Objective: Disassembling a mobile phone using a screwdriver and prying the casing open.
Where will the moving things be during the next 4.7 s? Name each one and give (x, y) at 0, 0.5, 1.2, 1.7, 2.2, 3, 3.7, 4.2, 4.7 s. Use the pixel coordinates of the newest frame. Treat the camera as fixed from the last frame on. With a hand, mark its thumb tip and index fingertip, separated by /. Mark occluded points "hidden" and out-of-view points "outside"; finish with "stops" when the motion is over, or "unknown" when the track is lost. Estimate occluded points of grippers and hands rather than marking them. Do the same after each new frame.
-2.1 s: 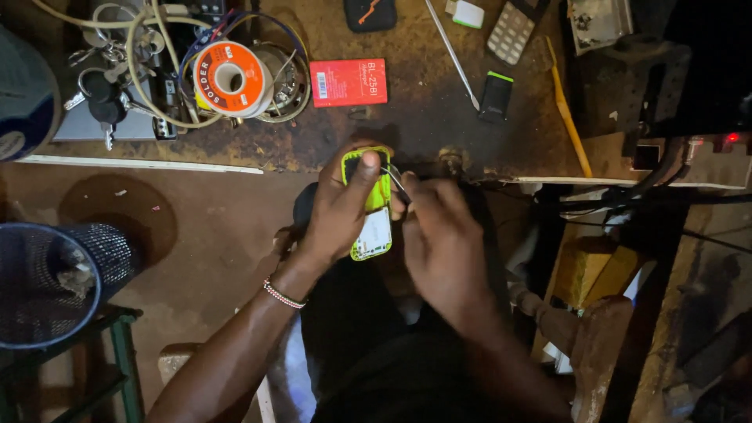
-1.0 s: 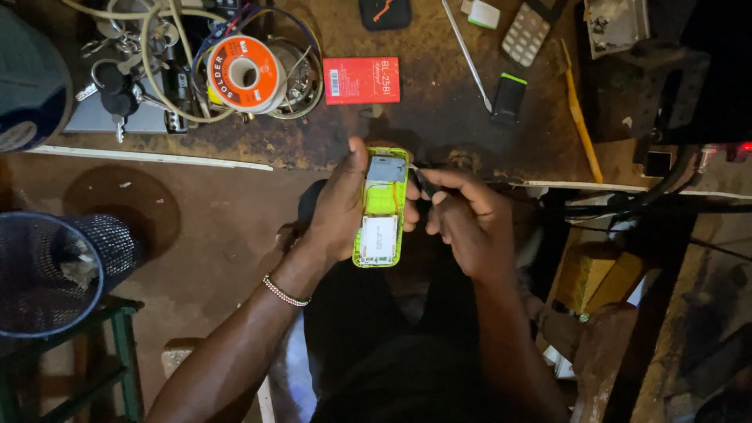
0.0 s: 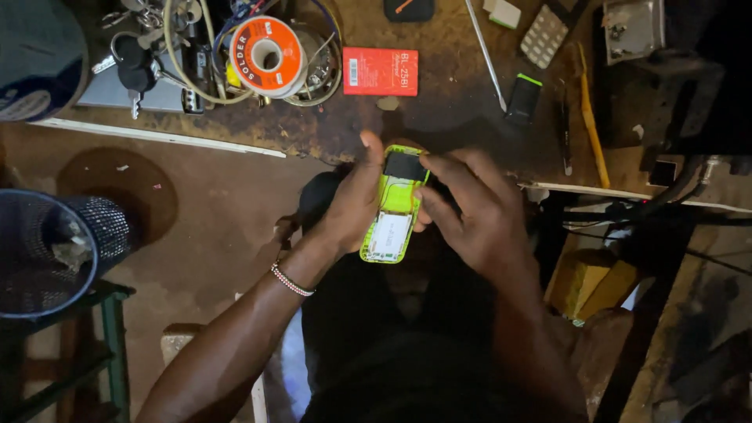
lime green phone casing: (395, 204) (401, 208) (405, 211) (408, 214) (410, 213) (410, 215) (411, 214) (407, 217) (407, 220)
black plastic speaker cover: (405, 166) (412, 184) (461, 174) (466, 181) (453, 193) (470, 175) (470, 168) (444, 179) (427, 184)
left hand: (360, 138)/(429, 167) (377, 137)/(438, 177) (407, 155)/(442, 181) (417, 180)/(444, 169) (422, 182)/(444, 167) (427, 201)/(448, 176) (424, 204)/(446, 174) (408, 173)/(450, 162) (405, 176)/(447, 183)
right hand: (421, 188)/(424, 155) (425, 190)/(437, 182) (466, 184)/(482, 165) (470, 193)/(484, 183) (454, 208)/(461, 198) (475, 187)/(485, 177) (479, 181)/(491, 165) (461, 184)/(469, 165) (448, 189)/(451, 165)

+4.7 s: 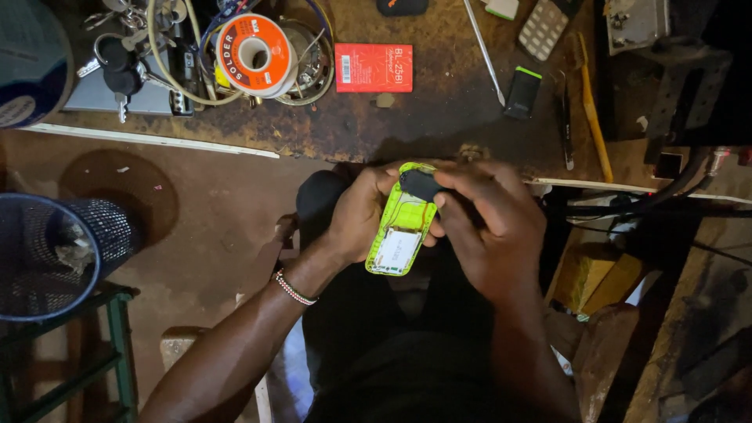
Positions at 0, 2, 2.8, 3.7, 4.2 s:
lime green phone casing: (402, 220) (379, 223) (414, 216) (428, 217) (430, 220)
black plastic speaker cover: (419, 184) (385, 183) (427, 179) (434, 183) (436, 190)
left hand: (399, 175)/(443, 181) (379, 182)/(405, 172) (396, 172)/(444, 198) (441, 194)/(461, 178) (440, 195)/(463, 180)
right hand: (441, 189)/(443, 165) (469, 339)/(378, 303) (465, 194)/(460, 176) (461, 195)/(466, 164) (461, 194)/(464, 169)

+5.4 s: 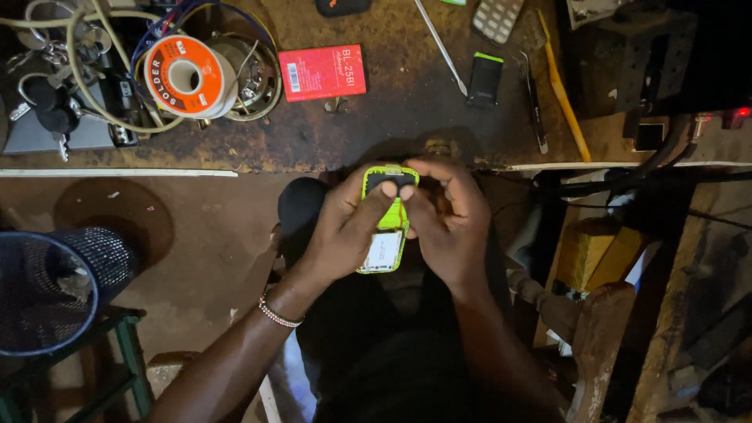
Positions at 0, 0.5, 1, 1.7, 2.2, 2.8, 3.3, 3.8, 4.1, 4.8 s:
lime green phone casing: (387, 220) (367, 206) (376, 209) (382, 215) (376, 211) (374, 211) stops
black plastic speaker cover: (390, 183) (367, 168) (378, 174) (387, 183) (379, 175) (376, 174) stops
green-handled screwdriver: hidden hidden hidden (440, 232) (405, 227) (399, 220) (401, 225) (401, 225) (390, 222) (385, 217)
left hand: (395, 185)/(414, 181) (376, 169)/(387, 163) (386, 180)/(397, 171) (402, 189)/(409, 185) (389, 179)/(397, 173) (388, 174)/(397, 170) (391, 177)/(398, 171) stops

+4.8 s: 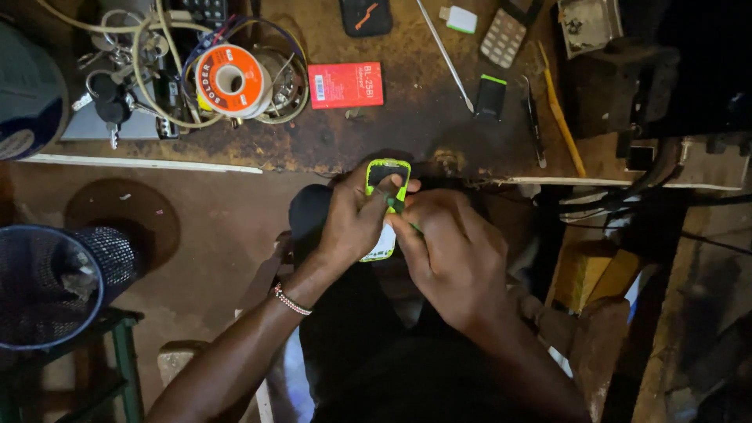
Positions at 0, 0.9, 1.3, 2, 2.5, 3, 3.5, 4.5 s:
black plastic speaker cover: (387, 174) (385, 178) (385, 175) (385, 178) (385, 176) (364, 165) (369, 172) (371, 175)
green-handled screwdriver: (399, 208) (430, 66) (412, 34) (405, 36) (411, 35) (461, 145) (456, 203) (457, 202)
left hand: (407, 180)/(415, 175) (385, 168)/(399, 171) (378, 173)/(401, 165) (380, 170)/(404, 163) (383, 173)/(403, 163) (375, 166)/(389, 147) (385, 175)/(396, 157) (388, 176)/(396, 156)
right hand: (390, 212)/(403, 214) (433, 71)/(450, 63) (419, 44)/(431, 34) (416, 49)/(423, 36) (422, 45)/(434, 33) (487, 163)/(502, 150) (476, 216)/(490, 207) (477, 217)/(493, 209)

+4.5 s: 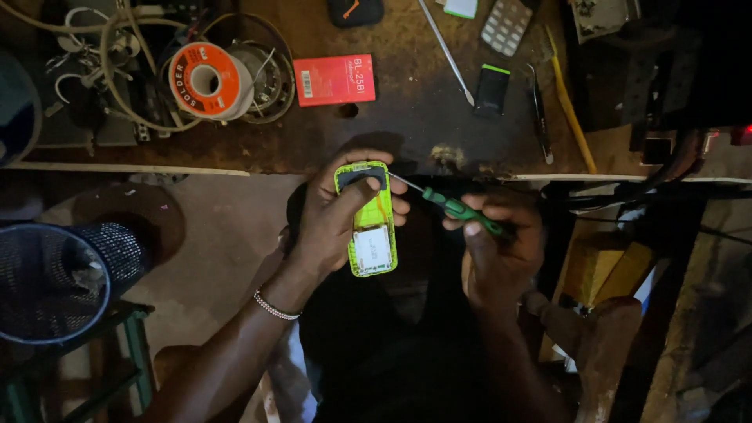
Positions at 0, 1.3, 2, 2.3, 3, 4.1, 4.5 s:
green-handled screwdriver: (452, 207) (447, 211) (448, 215) (449, 214) (449, 220) (446, 228) (444, 220)
right hand: (473, 223)/(490, 214) (464, 228)/(485, 223) (462, 234)/(483, 228) (464, 234)/(486, 227) (458, 238)/(479, 233) (453, 243)/(472, 242) (447, 234)/(452, 224)

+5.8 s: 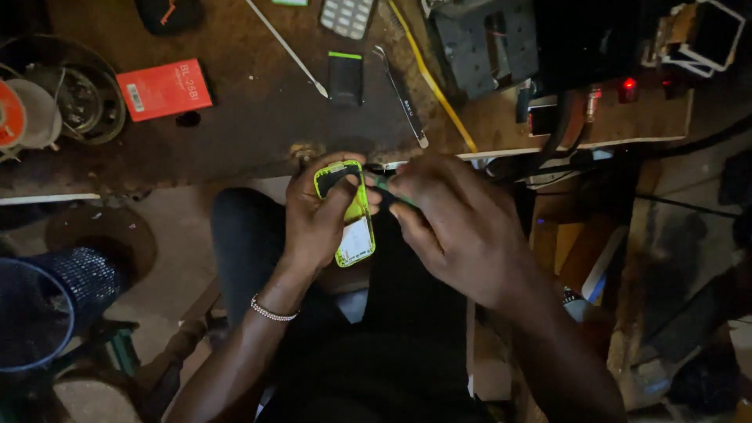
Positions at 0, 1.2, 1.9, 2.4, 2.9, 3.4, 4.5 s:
lime green phone casing: (349, 213) (345, 215) (343, 214) (341, 214) (331, 222) (321, 239) (293, 232)
black plastic speaker cover: (338, 179) (337, 178) (337, 176) (336, 175) (324, 182) (321, 199) (293, 195)
green-handled screwdriver: (395, 188) (393, 186) (398, 183) (403, 184) (463, 216) hidden (391, 170)
left hand: (355, 174)/(363, 161) (354, 175)/(361, 161) (353, 172)/(360, 158) (352, 172)/(360, 156) (333, 180)/(352, 162) (282, 169)/(355, 180) (256, 183)/(331, 185)
right hand: (398, 204)/(396, 188) (382, 198)/(403, 187) (386, 191)/(398, 171) (387, 188)/(411, 178) (486, 216)/(513, 207) (411, 246)/(416, 229) (407, 216)/(395, 199)

